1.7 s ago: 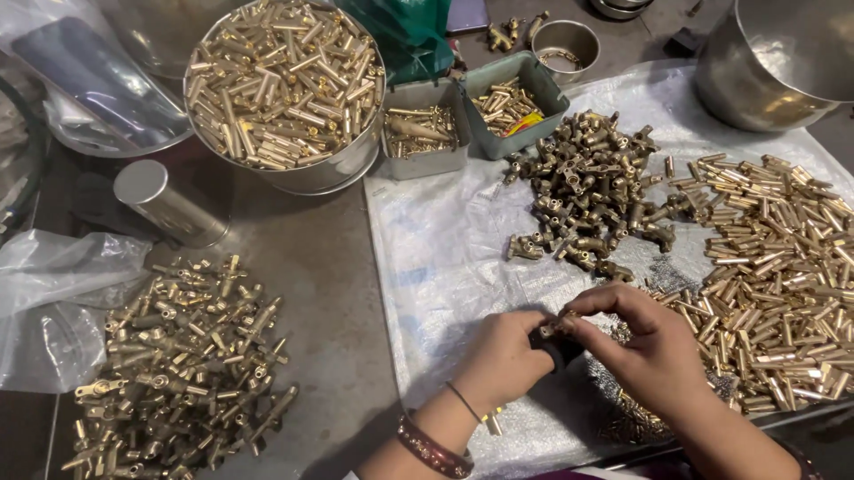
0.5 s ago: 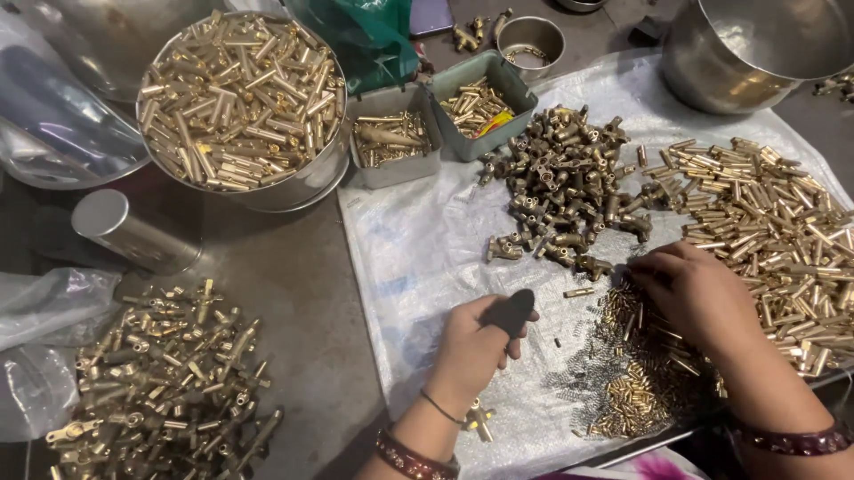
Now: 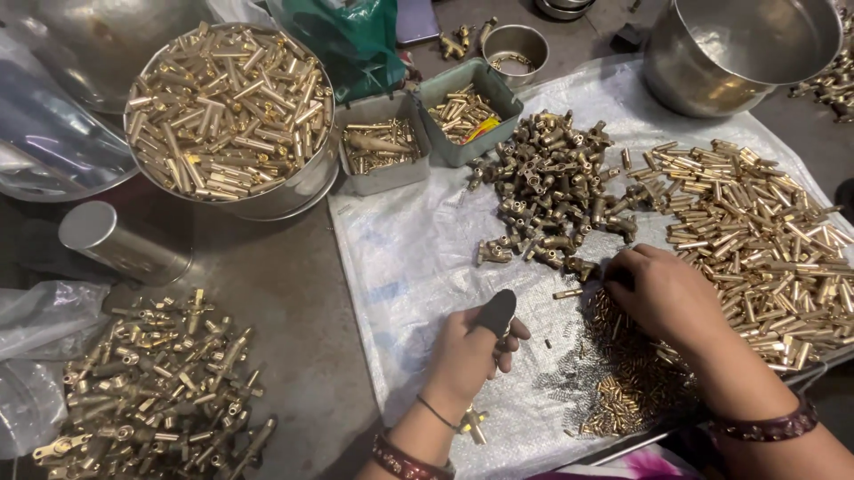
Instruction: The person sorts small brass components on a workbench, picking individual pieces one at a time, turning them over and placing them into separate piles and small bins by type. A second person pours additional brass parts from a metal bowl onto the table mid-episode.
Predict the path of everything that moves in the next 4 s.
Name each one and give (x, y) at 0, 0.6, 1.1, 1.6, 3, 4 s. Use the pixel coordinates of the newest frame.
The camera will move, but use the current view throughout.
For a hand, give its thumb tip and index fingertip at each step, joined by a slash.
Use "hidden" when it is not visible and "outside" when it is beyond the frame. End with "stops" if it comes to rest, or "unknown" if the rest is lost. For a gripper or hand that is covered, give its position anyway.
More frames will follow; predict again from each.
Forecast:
brass valve body: (502, 340) (491, 325) (497, 335) (495, 337) (493, 316) (474, 308)
left hand: (506, 312)/(521, 331) (472, 286)/(501, 319) (487, 311)/(511, 319) (496, 316)/(511, 326) (505, 336)/(517, 314) (483, 326)/(491, 301)
right hand: (610, 285)/(612, 268) (516, 328)/(513, 312) (514, 333)/(514, 316) (580, 276)/(582, 248) (537, 306)/(526, 292) (541, 301)/(533, 286)

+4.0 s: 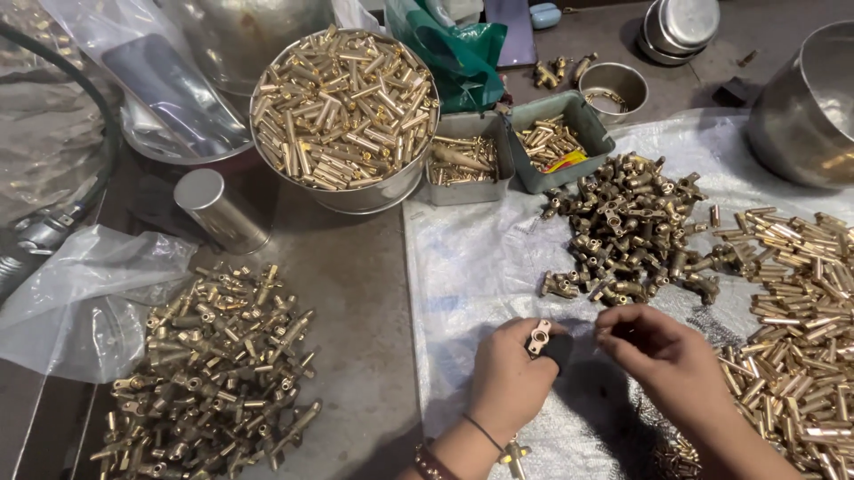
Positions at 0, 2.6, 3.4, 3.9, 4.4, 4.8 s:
brass valve body: (539, 337) (540, 347) (536, 357) (549, 355) (533, 357) (519, 359)
left hand: (547, 357)/(557, 334) (558, 364)/(570, 341) (532, 389)/(541, 350) (541, 377)/(557, 346) (554, 356)/(559, 358) (523, 329)/(538, 355)
right hand: (606, 344)/(599, 327) (710, 307)/(700, 285) (604, 334)/(592, 321) (573, 350)/(559, 332) (551, 379)/(538, 348) (714, 283)/(704, 263)

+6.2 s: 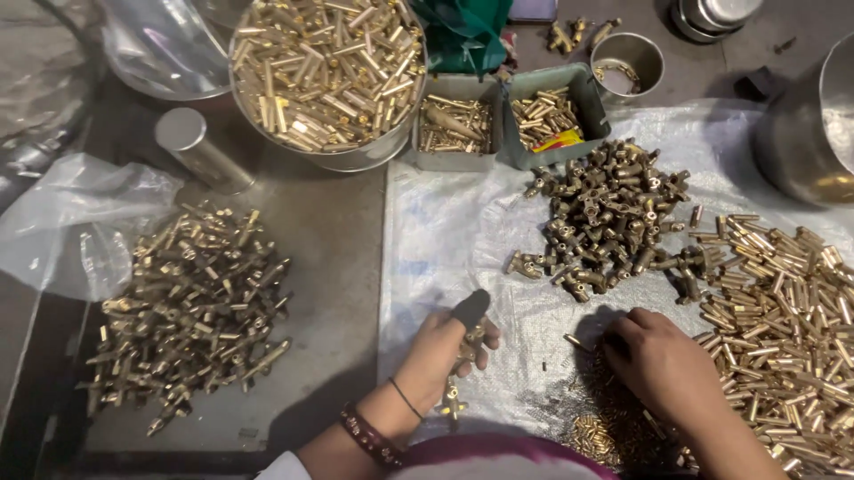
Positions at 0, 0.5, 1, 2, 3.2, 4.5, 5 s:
brass valve body: (471, 344) (467, 346) (455, 346) (289, 339) stops
brass valve body: (452, 405) (452, 405) (452, 405) (436, 353) (481, 342) stops
left hand: (476, 299)/(491, 335) (470, 306)/(488, 331) (473, 328)/(484, 334) (411, 367)/(430, 350) (434, 326)/(444, 298) (537, 74)/(550, 39) (479, 56)/(474, 55)
right hand: (609, 351)/(613, 327) (496, 352)/(497, 333) (487, 348)/(488, 334) (511, 357)/(518, 343) (612, 331)/(629, 305) (602, 344)/(603, 324) unknown

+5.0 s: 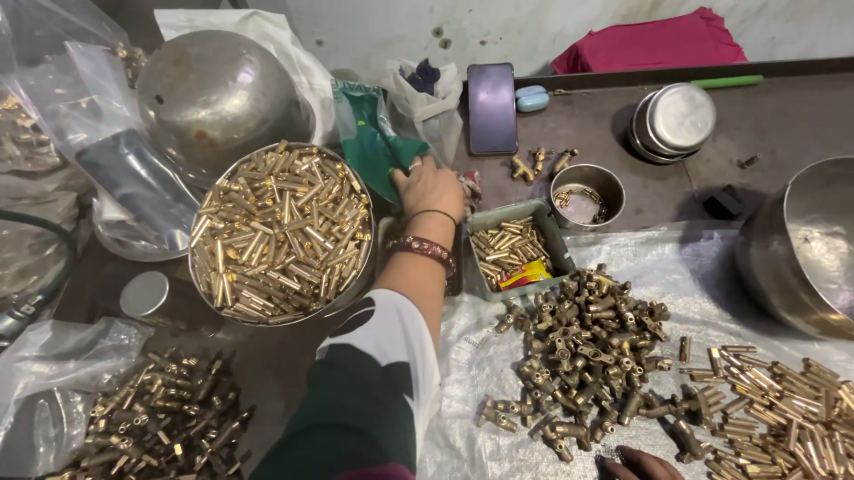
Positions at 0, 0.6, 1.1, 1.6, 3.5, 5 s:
patterned red cloth rag: (468, 187) (459, 279) (463, 386) (539, 426) hidden hidden
left hand: (451, 183)/(448, 180) (451, 320)/(468, 306) outside/(482, 476) outside (272, 392)/(289, 379) outside/(466, 449)

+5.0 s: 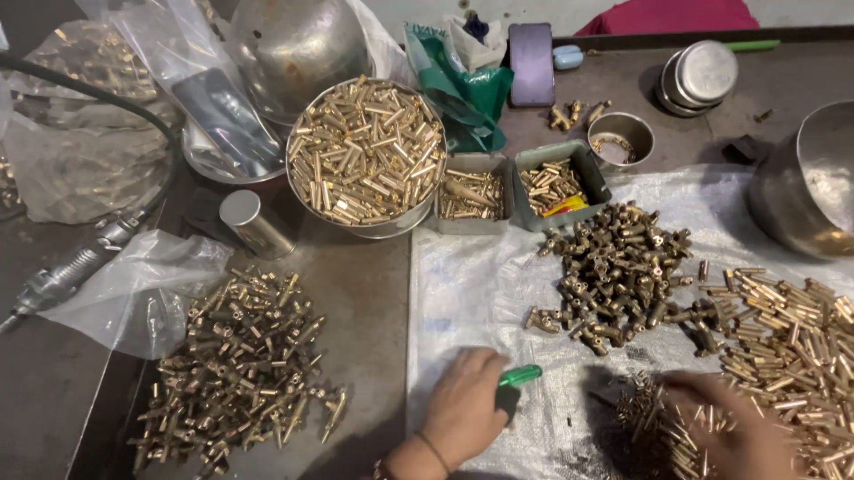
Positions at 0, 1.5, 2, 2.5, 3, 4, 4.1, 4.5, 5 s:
green-handled screwdriver: (504, 380) (362, 287) stops
brass valve body: hidden hidden hidden (410, 357) (520, 414) (528, 393) (530, 389) (529, 391) (538, 393)
left hand: (493, 401)/(502, 360) (304, 390)/(299, 342) (486, 370)/(500, 358) (396, 336)/(421, 331) (518, 429)/(526, 405) (525, 413)/(550, 392) (530, 411)/(554, 388) (523, 417)/(547, 401) (520, 418)/(540, 403)
right hand: (683, 405)/(678, 382) (659, 354)/(657, 326) (575, 374)/(575, 332) (471, 435)/(459, 400) (632, 398)/(635, 383) (724, 369)/(732, 352) (723, 372)/(727, 354) (719, 363)/(733, 349) (559, 382)/(550, 368)

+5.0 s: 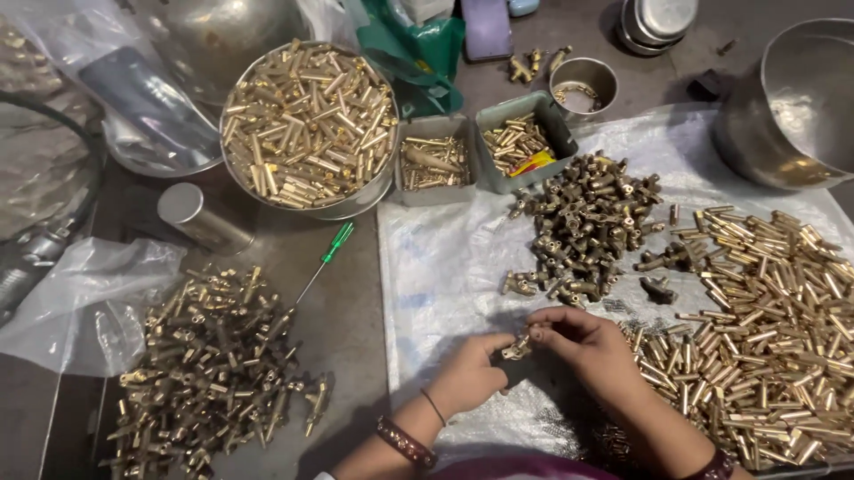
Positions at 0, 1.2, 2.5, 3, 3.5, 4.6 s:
brass valve body: (518, 347) (501, 348) (411, 309) (461, 327) hidden hidden
left hand: (504, 373)/(523, 355) (508, 325)/(517, 355) (407, 282)/(427, 305) (458, 337)/(474, 318) (551, 417)/(544, 403) (564, 441)/(554, 442)
right hand: (539, 333)/(529, 321) (571, 320)/(567, 300) (444, 427)/(430, 405) (595, 351)/(588, 335) (554, 393)/(531, 362) (553, 436)/(530, 388)

